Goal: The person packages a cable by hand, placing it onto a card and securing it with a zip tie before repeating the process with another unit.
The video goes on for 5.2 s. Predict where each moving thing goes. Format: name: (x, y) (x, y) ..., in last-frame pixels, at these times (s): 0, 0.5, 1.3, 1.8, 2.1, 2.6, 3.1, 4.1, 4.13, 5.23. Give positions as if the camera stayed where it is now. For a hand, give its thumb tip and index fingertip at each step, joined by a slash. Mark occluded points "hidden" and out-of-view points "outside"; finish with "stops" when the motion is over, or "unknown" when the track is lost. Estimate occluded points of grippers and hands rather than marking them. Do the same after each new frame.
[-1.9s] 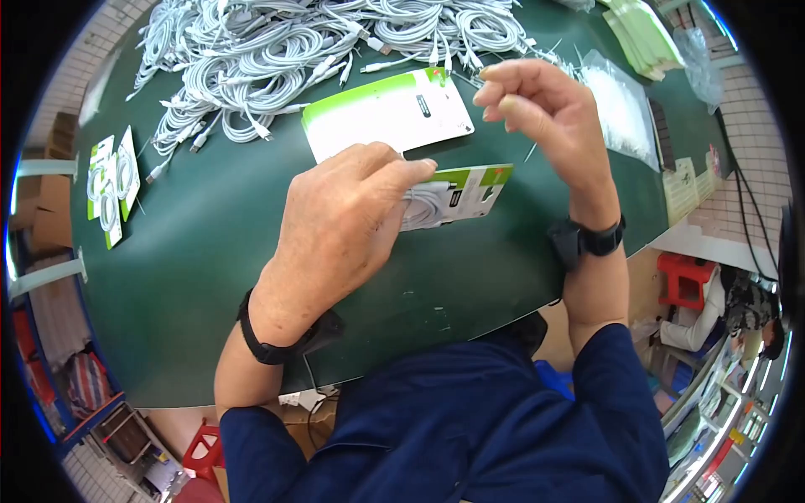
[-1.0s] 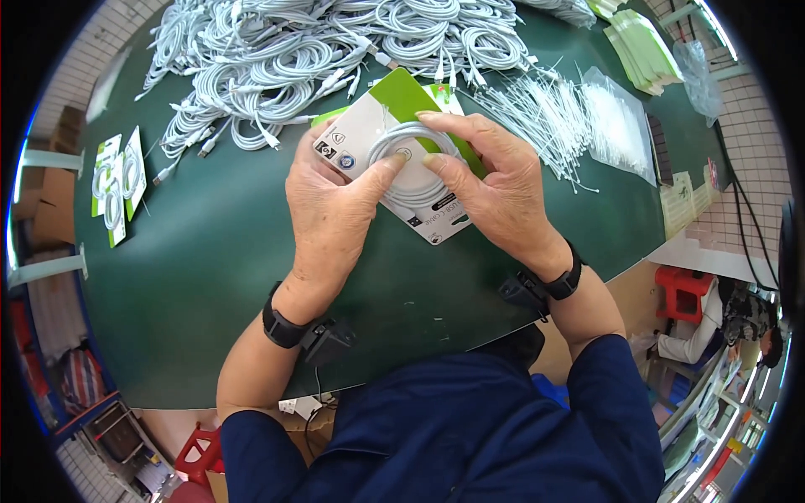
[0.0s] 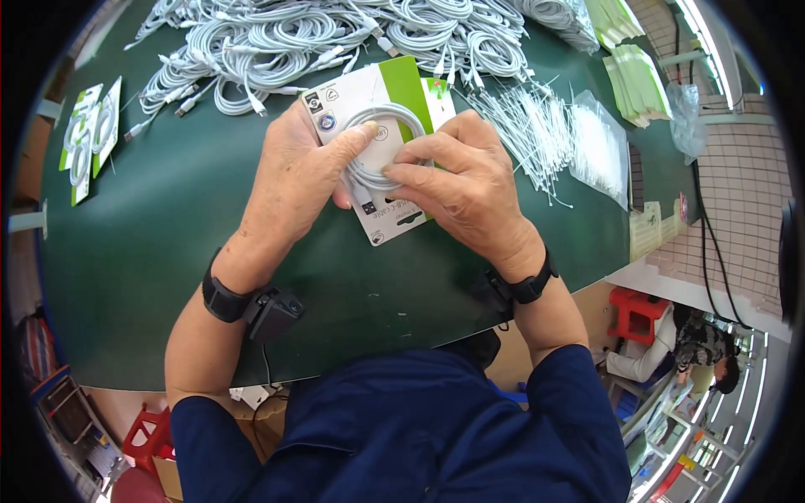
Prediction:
green and white packaging card: (377, 151) (374, 160) (376, 150) (384, 155) (388, 160) (387, 160) (383, 156) (383, 161) (377, 158) (387, 125)
coiled white USB cable: (384, 147) (381, 154) (383, 151) (394, 163) (394, 167) (390, 169) (391, 161) (403, 170) (401, 165) hidden
left hand: (367, 126)/(363, 113) (375, 141)/(370, 127) (368, 130)/(364, 114) (384, 145)/(386, 123) (389, 149)/(393, 128) (386, 152)/(391, 126) (376, 143)/(379, 121) (356, 164)/(375, 150) (350, 163)/(373, 143) (369, 151)/(372, 107)
right hand: (408, 193)/(397, 172) (397, 200)/(399, 184) (432, 152)/(438, 129) (429, 138)/(439, 102) (413, 145)/(408, 112) (419, 151)/(415, 131) (413, 143)/(417, 117) (478, 128)/(480, 122) (479, 128)/(481, 122) (495, 105)/(493, 93)

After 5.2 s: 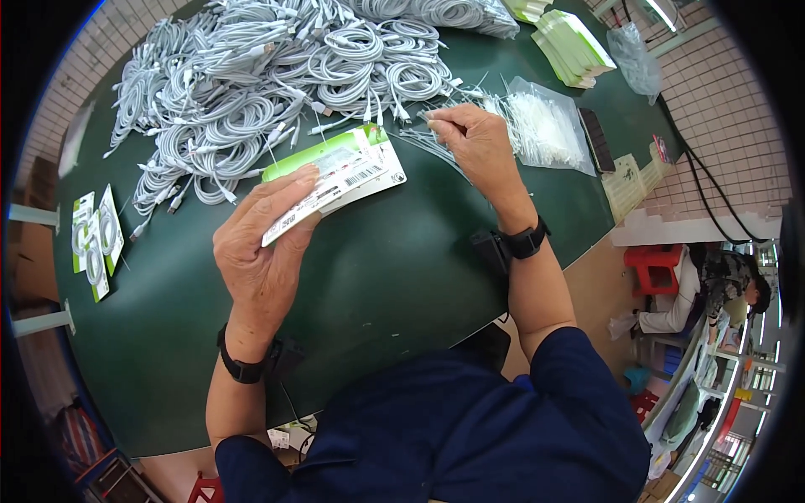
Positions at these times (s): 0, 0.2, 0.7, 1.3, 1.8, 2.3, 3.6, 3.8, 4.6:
green and white packaging card: (327, 186) (327, 184) (313, 187) (262, 172) (283, 186) (289, 176) (305, 189) (305, 189) (337, 248)
white zip tie: (425, 116) (415, 130) (402, 139) (359, 150) (395, 133) (383, 167) (402, 222) (400, 219) (383, 228)
left hand: (320, 211)/(311, 176) (322, 209)/(314, 174) (304, 204)/(301, 173) (250, 186)/(248, 157) (293, 205)/(275, 177) (305, 200)/(287, 195) (331, 213)/(302, 208) (331, 212)/(302, 207) (341, 263)/(334, 249)
right hand: (433, 123)/(429, 112) (422, 133)/(419, 118) (411, 149)/(411, 134) (366, 164)/(366, 147) (387, 122)/(388, 121) (380, 144)/(373, 142) (373, 236)/(367, 214) (371, 234)/(365, 214) (382, 255)/(362, 238)

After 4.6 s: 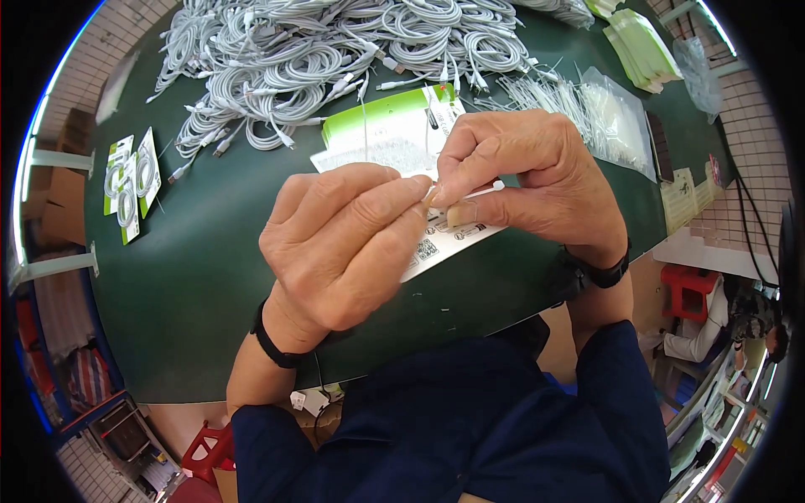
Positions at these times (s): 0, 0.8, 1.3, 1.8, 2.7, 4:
green and white packaging card: (409, 207) (393, 198) (392, 184) (388, 170) (406, 179) (416, 185)
coiled white USB cable: hidden (397, 195) (399, 187) (397, 174) (410, 181) (419, 189)
white zip tie: (463, 192) (387, 178) (411, 178) (424, 201) (434, 167) (425, 175)
left hand: (407, 225)/(406, 208) (353, 134)/(367, 125) (383, 158)/(381, 125) (364, 147)/(362, 110) (393, 159)/(391, 124) (400, 166)/(401, 131)
right hand: (456, 222)/(441, 199) (420, 178)/(398, 178) (416, 165)/(412, 163) (408, 198)/(423, 197) (438, 175)/(457, 166) (440, 177)/(431, 170)

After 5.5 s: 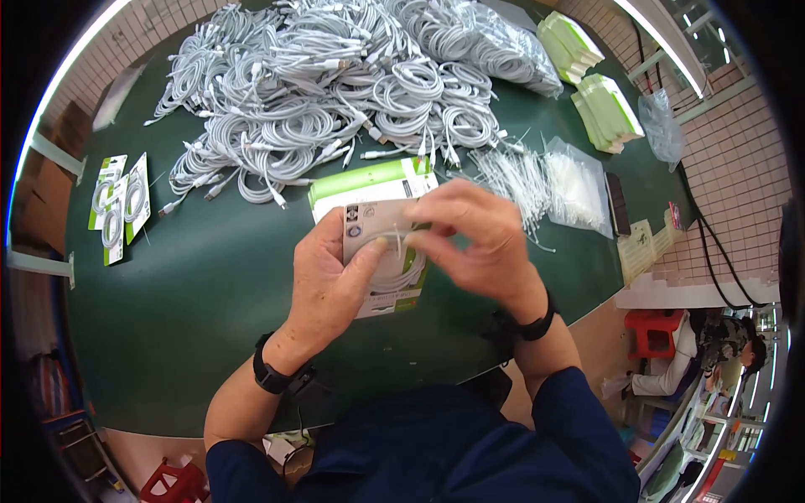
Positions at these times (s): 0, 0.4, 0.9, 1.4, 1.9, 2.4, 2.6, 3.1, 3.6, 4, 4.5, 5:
green and white packaging card: (385, 257) (407, 262) (407, 269) (392, 267) (371, 241) (395, 221) (396, 226) (407, 221) (402, 216) (389, 222) (416, 222) (404, 234)
coiled white USB cable: (391, 260) (413, 269) (415, 282) (400, 277) (374, 241) (394, 211) (394, 214) (406, 209) (400, 202) (391, 213) (415, 215) (401, 229)
white zip tie: (399, 241) (412, 254) (411, 259) (398, 242) (371, 210) (399, 178) (395, 185) (402, 179) (401, 170) (393, 182) (389, 185) (385, 188)
left hand: (383, 242)/(382, 214) (398, 252)/(397, 217) (396, 259)/(391, 221) (398, 252)/(386, 216) (364, 208)/(347, 180) (397, 259)/(404, 239) (399, 262)/(401, 243) (414, 251)/(416, 235) (382, 222)/(367, 181) (378, 195)/(343, 154) (391, 221)/(375, 190) (391, 256)/(387, 224)
right hand: (421, 229)/(418, 210) (417, 206)/(404, 208) (403, 214)/(410, 220) (412, 189)/(426, 195) (392, 222)/(380, 206) (413, 198)/(394, 185) (406, 204)/(393, 192) (422, 192)/(402, 185) (413, 191)/(408, 176) (405, 201)/(412, 173) (429, 202)/(432, 176) (413, 211)/(421, 178)

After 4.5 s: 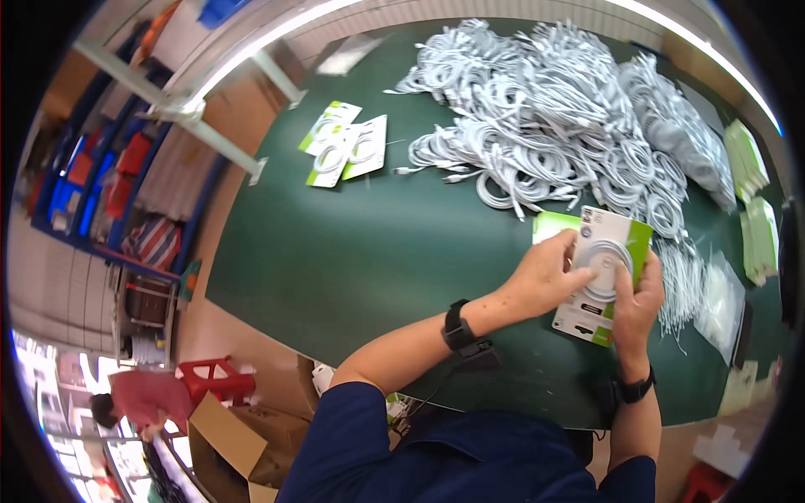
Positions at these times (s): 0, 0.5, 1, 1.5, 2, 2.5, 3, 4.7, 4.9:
green and white packaging card: (602, 277) (593, 284) (607, 284) (602, 281) (590, 286) (541, 297) (558, 318) hidden (316, 165)
coiled white USB cable: (604, 270) (592, 279) (610, 276) (603, 273) (583, 277) (540, 282) (557, 306) hidden (315, 165)
black smartphone: (742, 334) (742, 334) (742, 334) (742, 334) (742, 334) (750, 313) (736, 319) (741, 331) (741, 331)
left hand: (586, 267)/(581, 238) (578, 295)/(581, 269) (575, 305)/(589, 294) (575, 307)/(576, 292) (550, 272)/(545, 244) (521, 274)/(525, 254) (541, 292)/(539, 273) (306, 208)/(302, 187) (277, 191)/(270, 172)
right hand: (617, 264)/(625, 245) (604, 267)/(618, 243) (596, 257)/(607, 233) (591, 260)/(602, 236) (570, 268)/(586, 235) (741, 306)/(757, 300) (723, 323)/(740, 322) (573, 327)/(575, 324) (575, 331)/(576, 326)

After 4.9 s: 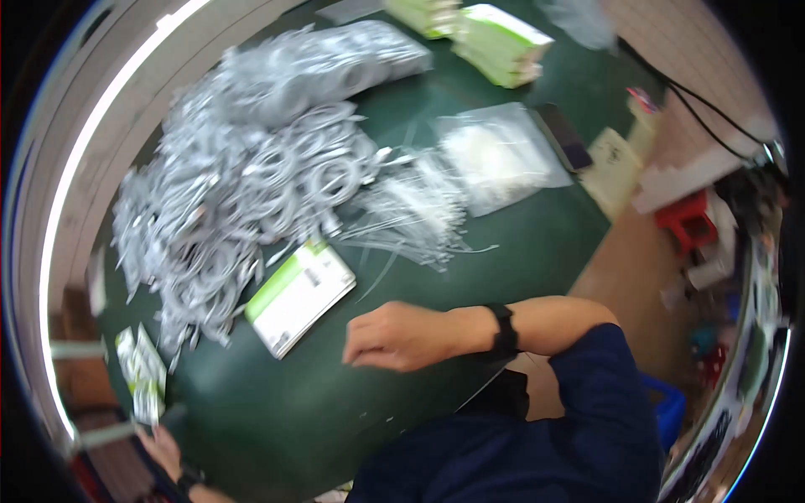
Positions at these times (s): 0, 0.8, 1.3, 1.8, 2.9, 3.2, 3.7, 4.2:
green and white packaging card: (148, 400) (140, 419) stops
coiled white USB cable: (148, 401) (139, 421) stops
coiled white USB cable: hidden hidden hidden (185, 249) (229, 314) (230, 288) (272, 302) (279, 315)
left hand: (153, 445)/(138, 435) (189, 311)/(187, 302) (219, 284)/(216, 269) (194, 263)/(186, 261) (242, 339)/(230, 321) (222, 316)/(213, 286) (235, 319)/(255, 291) (226, 321)/(247, 288)
right hand: (355, 373)/(351, 370) (310, 403)/(301, 403) (310, 385)/(304, 381) (310, 382)/(305, 381) (284, 377)/(264, 361) (283, 381)/(267, 373) (291, 289)/(281, 296) (300, 275)/(270, 282)

